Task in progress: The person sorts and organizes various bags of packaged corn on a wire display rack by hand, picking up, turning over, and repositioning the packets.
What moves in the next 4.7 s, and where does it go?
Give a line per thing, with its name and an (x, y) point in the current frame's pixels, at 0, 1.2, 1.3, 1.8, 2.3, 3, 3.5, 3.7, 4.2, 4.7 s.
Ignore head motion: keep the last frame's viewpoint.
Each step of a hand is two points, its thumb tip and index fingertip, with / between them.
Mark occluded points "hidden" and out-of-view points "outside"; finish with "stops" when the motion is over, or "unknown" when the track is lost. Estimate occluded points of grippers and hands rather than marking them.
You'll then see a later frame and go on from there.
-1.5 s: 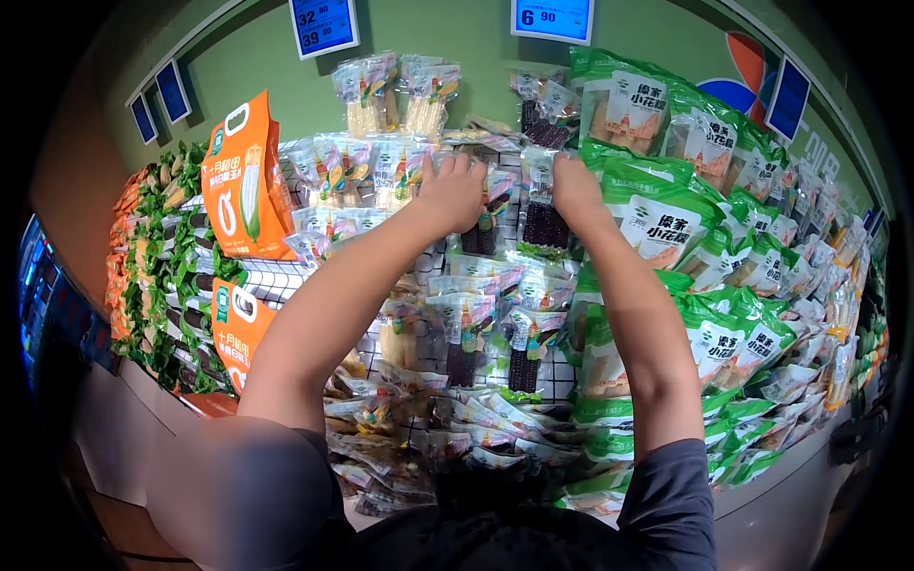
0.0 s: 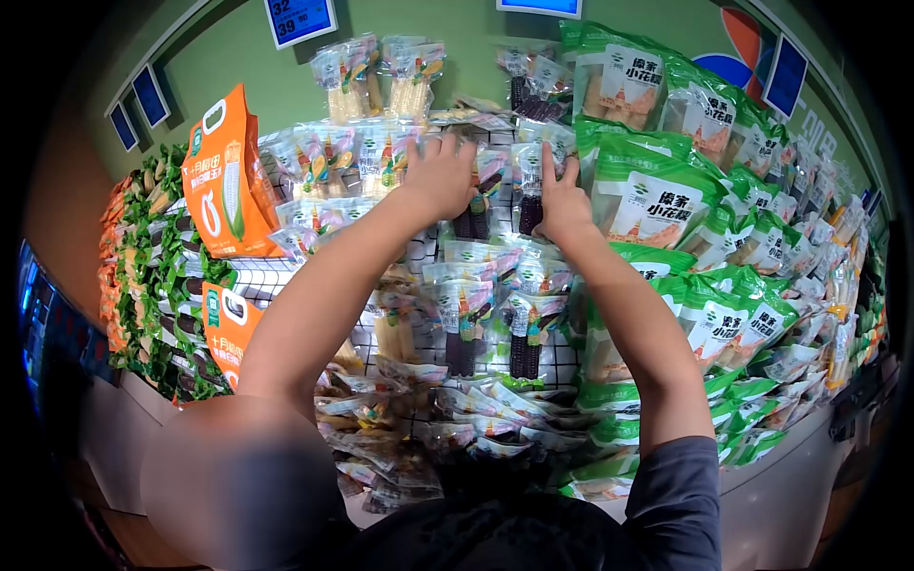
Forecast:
clear packet of purple corn: (537, 188) (540, 212) stops
clear packet of purple corn: hidden (465, 461) (465, 461) (465, 461) (465, 461) (468, 465) (473, 458) (475, 460) (477, 519) (479, 506)
clear packet of purple corn: hidden (530, 454) (530, 454) (530, 454) (530, 454) (546, 465) (539, 469) (542, 467) (545, 481) (545, 478)
left hand: (468, 193)/(465, 147) (491, 415)/(512, 381) (492, 420)/(521, 383) (497, 429)/(513, 390) (426, 453)/(448, 425) (454, 456)/(459, 448) (484, 475)/(492, 472) (482, 473)/(494, 469) (471, 524)/(485, 519) (476, 511)/(486, 505)
right hand: (545, 229)/(550, 147) (616, 470)/(599, 437) (613, 494)/(600, 457) (611, 477)/(614, 451) (500, 468)/(500, 441) (542, 483)/(546, 477) (557, 476)/(557, 467) (560, 476)/(556, 467) (566, 485)/(560, 474) (571, 480)/(555, 468)

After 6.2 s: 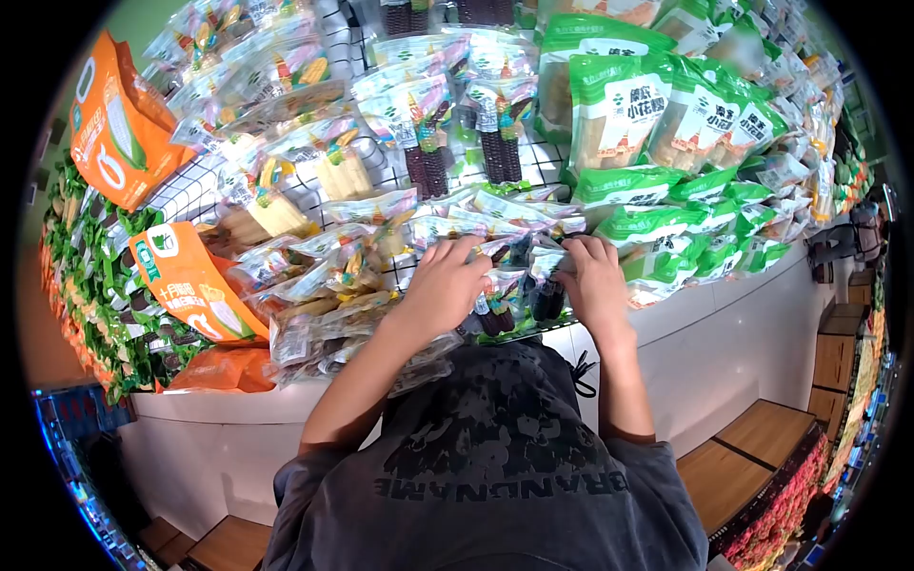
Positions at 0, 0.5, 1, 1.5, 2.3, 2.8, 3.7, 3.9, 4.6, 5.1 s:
clear packet of purple corn: (483, 297) (464, 304) (453, 321) (451, 323) (453, 320) (462, 321) (451, 328) (453, 323) (459, 302) (459, 298)
clear packet of purple corn: (454, 233) (454, 233) (428, 250) (438, 244) (434, 277) (440, 276) (459, 283) (462, 278) (463, 252) (468, 251)
left hand: (482, 285)/(484, 268) (473, 317)/(478, 299) (472, 336)/(473, 326) (473, 333)/(471, 322) (464, 329)/(467, 323) (480, 338)/(476, 335) (473, 338)/(469, 324) (462, 320)/(460, 303) (453, 286)/(447, 262) (458, 286)/(452, 261)
right hand: (564, 278)/(566, 247) (513, 223)/(513, 201) (466, 221)/(467, 211) (471, 231)/(476, 209) (484, 271)/(456, 265) (474, 286)/(439, 269) (467, 211)/(457, 206) (470, 206)/(452, 202) (427, 157)/(436, 112) (426, 104)/(429, 94)

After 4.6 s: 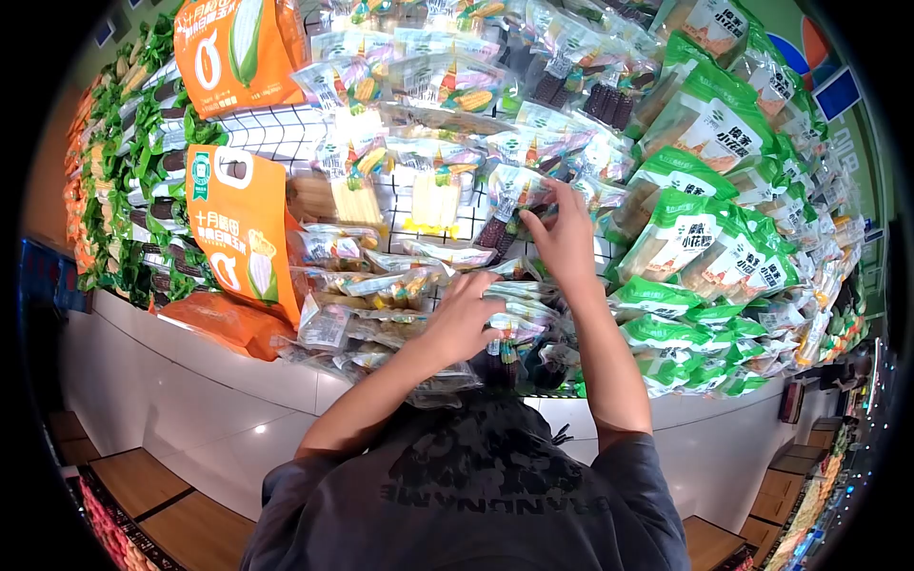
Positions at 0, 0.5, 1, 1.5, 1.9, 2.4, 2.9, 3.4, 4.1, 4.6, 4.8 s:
clear packet of purple corn: (503, 350) (504, 346) (508, 336) (514, 351) (518, 369) (506, 396) (506, 381) (494, 379) (503, 378) stops
clear packet of purple corn: hidden hidden hidden (507, 321) (483, 335) (484, 342) (485, 332) (484, 338) (490, 344) (513, 354) (517, 354)
clear packet of purple corn: (517, 308) (519, 307) (522, 297) (524, 312) (526, 325) stops
clear packet of purple corn: (508, 210) (513, 203) (524, 188) (513, 198) stops
left hand: (496, 333)/(499, 312) (500, 335)/(504, 312) (504, 322)/(504, 298) (513, 342)/(516, 322) (487, 339)/(514, 319) (498, 317)/(530, 277) (495, 304)/(514, 290) (505, 309)/(521, 289) (499, 338)/(495, 333) (529, 344)/(525, 336) (537, 358)/(540, 349)
right hand: (524, 217)/(546, 184) (544, 174)/(550, 167) (551, 169)/(547, 137) (533, 340)/(538, 323) (546, 379)/(548, 370) (525, 416)/(516, 391) (528, 390)/(523, 368) (525, 385)/(512, 364) (507, 389)/(528, 363) (501, 389)/(547, 354) (502, 388)/(527, 363)

